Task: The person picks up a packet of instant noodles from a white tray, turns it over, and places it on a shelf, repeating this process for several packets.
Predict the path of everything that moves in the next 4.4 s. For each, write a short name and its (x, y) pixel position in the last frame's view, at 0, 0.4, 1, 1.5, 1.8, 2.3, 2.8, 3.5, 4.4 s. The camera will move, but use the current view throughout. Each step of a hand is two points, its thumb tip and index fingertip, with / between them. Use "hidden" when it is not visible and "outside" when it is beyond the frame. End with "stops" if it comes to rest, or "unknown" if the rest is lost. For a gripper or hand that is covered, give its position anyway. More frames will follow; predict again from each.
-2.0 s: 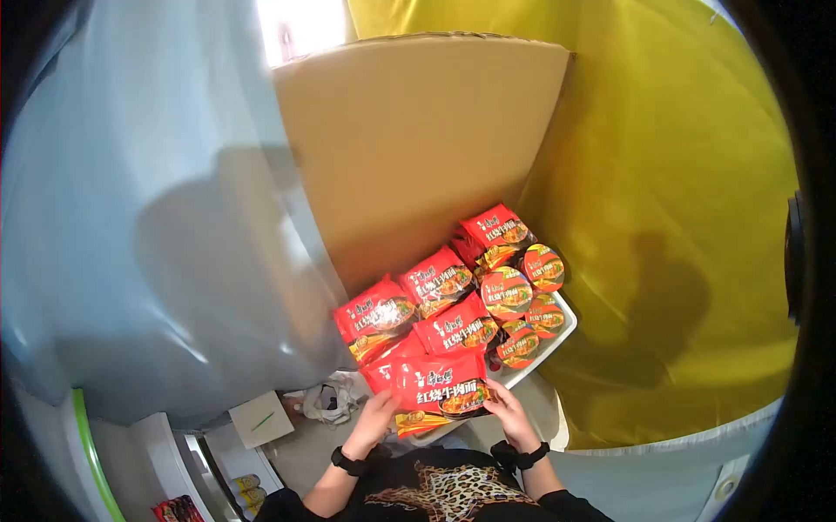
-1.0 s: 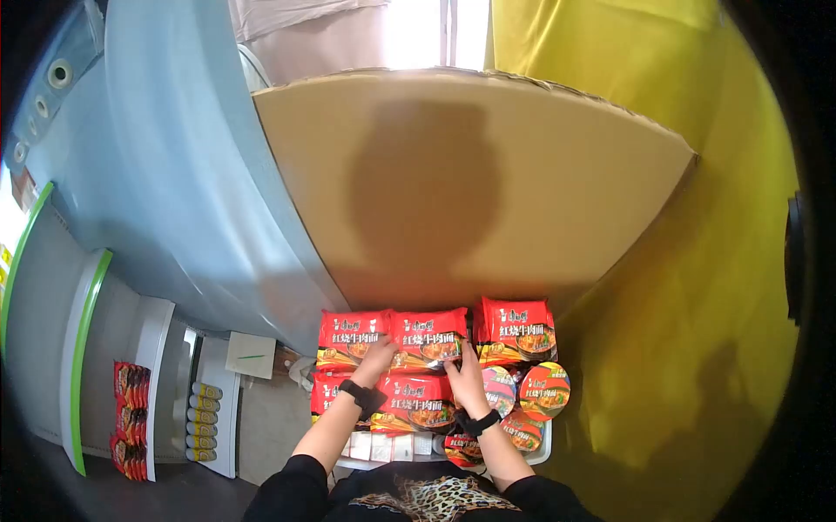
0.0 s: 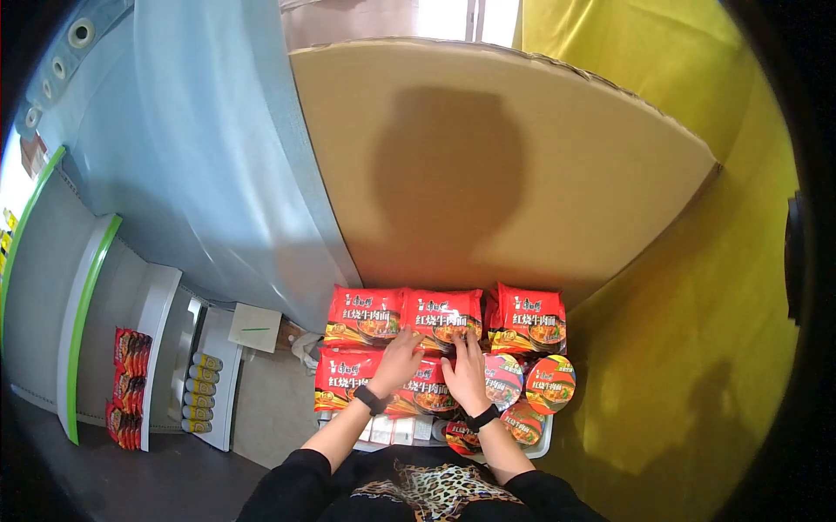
red instant noodle packet: (441, 318) (426, 338) stops
left hand: (420, 352)/(420, 334) (380, 372)/(381, 351) (263, 439)/(258, 425) (203, 471)/(198, 462) (192, 486)/(188, 478) (194, 503)/(192, 497) (176, 491)/(174, 487) (151, 443)/(150, 441) (113, 377)/(119, 377)
right hand: (447, 360)/(460, 335) (444, 371)/(457, 346) (398, 423)/(405, 405) (282, 452)/(280, 434) (250, 457)/(245, 442) (224, 460)/(218, 445) (186, 430)/(180, 419) (168, 367)/(165, 358) (127, 347)/(129, 339)

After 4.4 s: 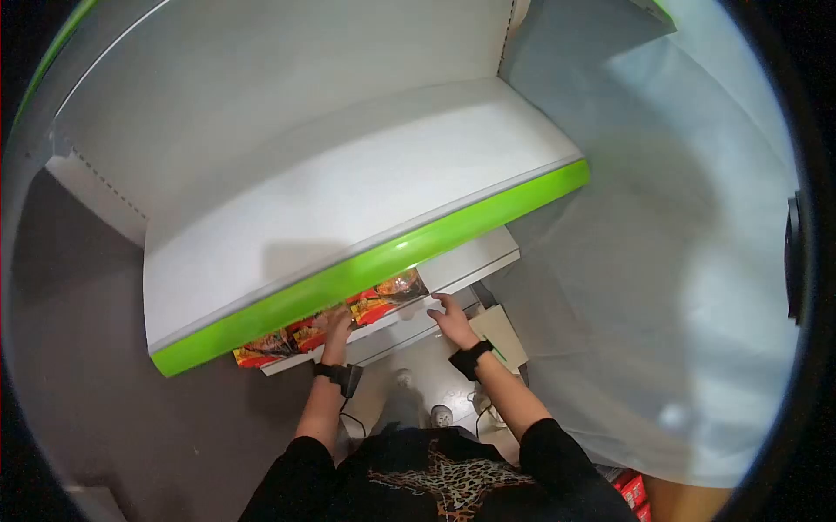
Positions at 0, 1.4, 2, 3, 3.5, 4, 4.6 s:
red instant noodle packet: (389, 294) (458, 393) outside (634, 496) (646, 496) (636, 498) (639, 506)
left hand: (350, 311)/(347, 304) (439, 362)/(463, 355) outside (633, 493)/(638, 485) (640, 514)/(658, 501) (629, 518)/(651, 502) outside/(635, 521)
right hand: (429, 310)/(434, 296) (487, 472)/(474, 469) outside outside outside/(646, 519) outside outside

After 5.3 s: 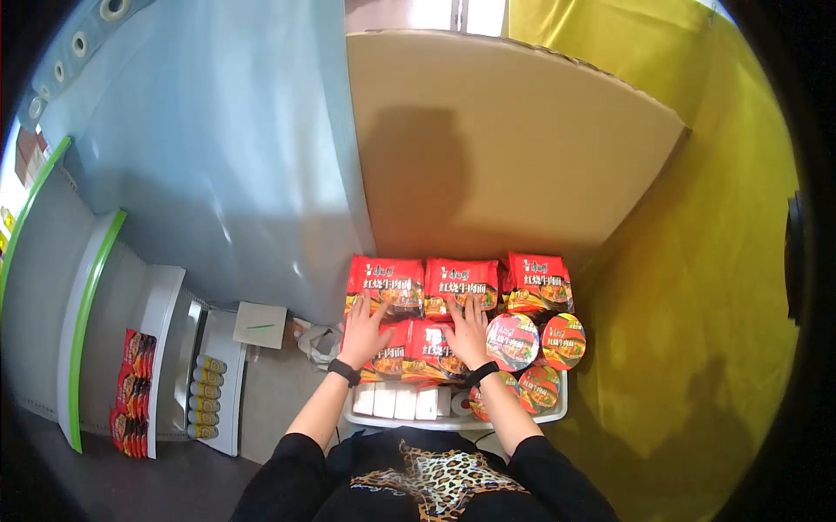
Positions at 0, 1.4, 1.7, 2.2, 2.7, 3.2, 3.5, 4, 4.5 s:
left hand: (391, 330)/(388, 299) (379, 380)/(372, 353) unknown
right hand: (446, 327)/(452, 299) (438, 379)/(438, 356) stops

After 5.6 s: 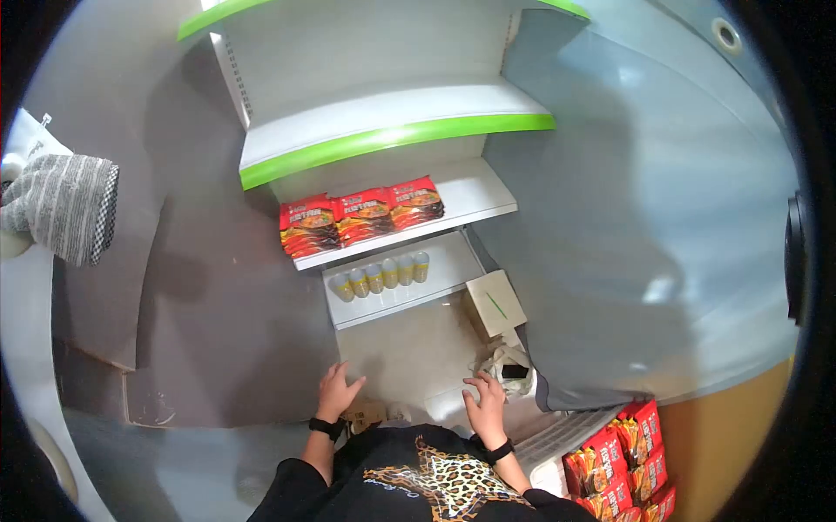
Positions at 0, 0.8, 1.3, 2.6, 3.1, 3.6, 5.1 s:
red instant noodle packet: (307, 221) (307, 221) (305, 234) (501, 388) (598, 485) (632, 493) (639, 486)
left hand: (363, 379)/(347, 361) (323, 311)/(317, 309) (304, 238)/(311, 244) (486, 359)/(489, 365) (608, 459)/(606, 463) (641, 473)/(637, 476) (499, 402)/(496, 386)
right hand: (467, 394)/(470, 381) (375, 278)/(372, 272) (331, 221)/(331, 226) (532, 415)/(524, 413) (611, 513)/(611, 507) outside/(640, 515) (606, 489)/(619, 482)

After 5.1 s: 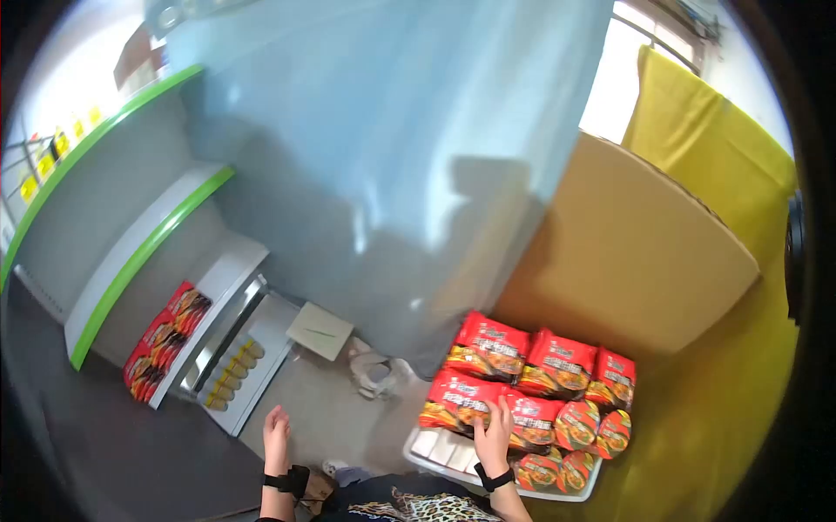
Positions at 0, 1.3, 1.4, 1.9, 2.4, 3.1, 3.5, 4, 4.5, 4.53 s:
red instant noodle packet: (188, 304) (188, 304) (188, 304) (190, 311) (192, 303) (227, 389) (267, 408) (406, 419) (469, 401) (472, 397)
left hand: (284, 419)/(280, 407) (157, 398)/(162, 396) (156, 374)/(160, 372) (180, 325)/(188, 328) (179, 326)/(194, 335) (206, 408)/(212, 402) (237, 418)/(242, 415) (368, 415)/(374, 414) (439, 397)/(443, 394) (441, 392)/(445, 389)
right hand: (479, 419)/(490, 403) (228, 349)/(227, 342) (222, 335)/(223, 328) (200, 296)/(202, 295) (206, 291)/(201, 294) (249, 382)/(245, 382) (290, 414)/(288, 411) (443, 438)/(442, 435) (509, 419)/(511, 421) (512, 414)/(515, 416)

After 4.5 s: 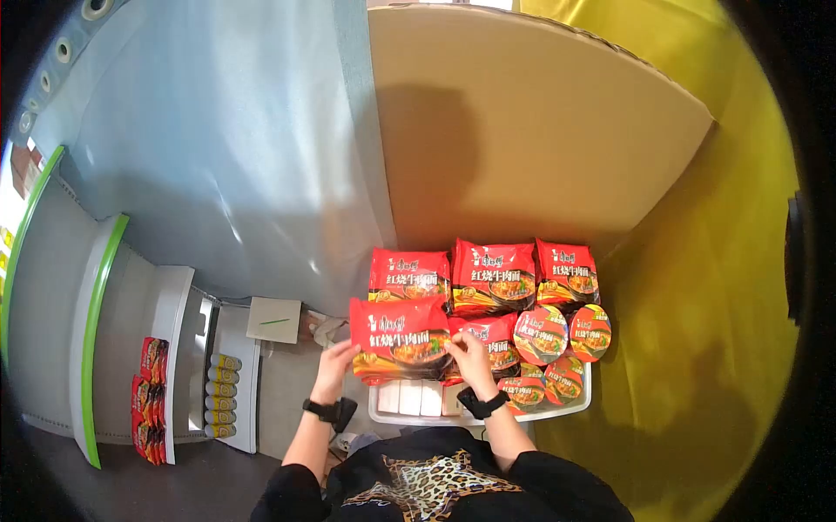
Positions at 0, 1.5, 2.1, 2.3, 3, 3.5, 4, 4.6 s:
red instant noodle packet: (400, 338) (410, 281) (410, 281) (410, 281) (410, 281) hidden hidden hidden
left hand: (356, 348)/(362, 342) (303, 344)/(308, 330) (230, 488)/(235, 483) (220, 497)/(226, 491) (211, 491)/(217, 487) (160, 403)/(165, 401) (153, 376)/(154, 376) (163, 384)/(167, 383)
right hand: (448, 345)/(453, 347) (400, 353)/(409, 324) (311, 404)/(304, 386) (258, 410)/(249, 394) (219, 394)/(214, 385) (166, 347)/(163, 346) (161, 344)/(160, 344) (173, 353)/(172, 351)

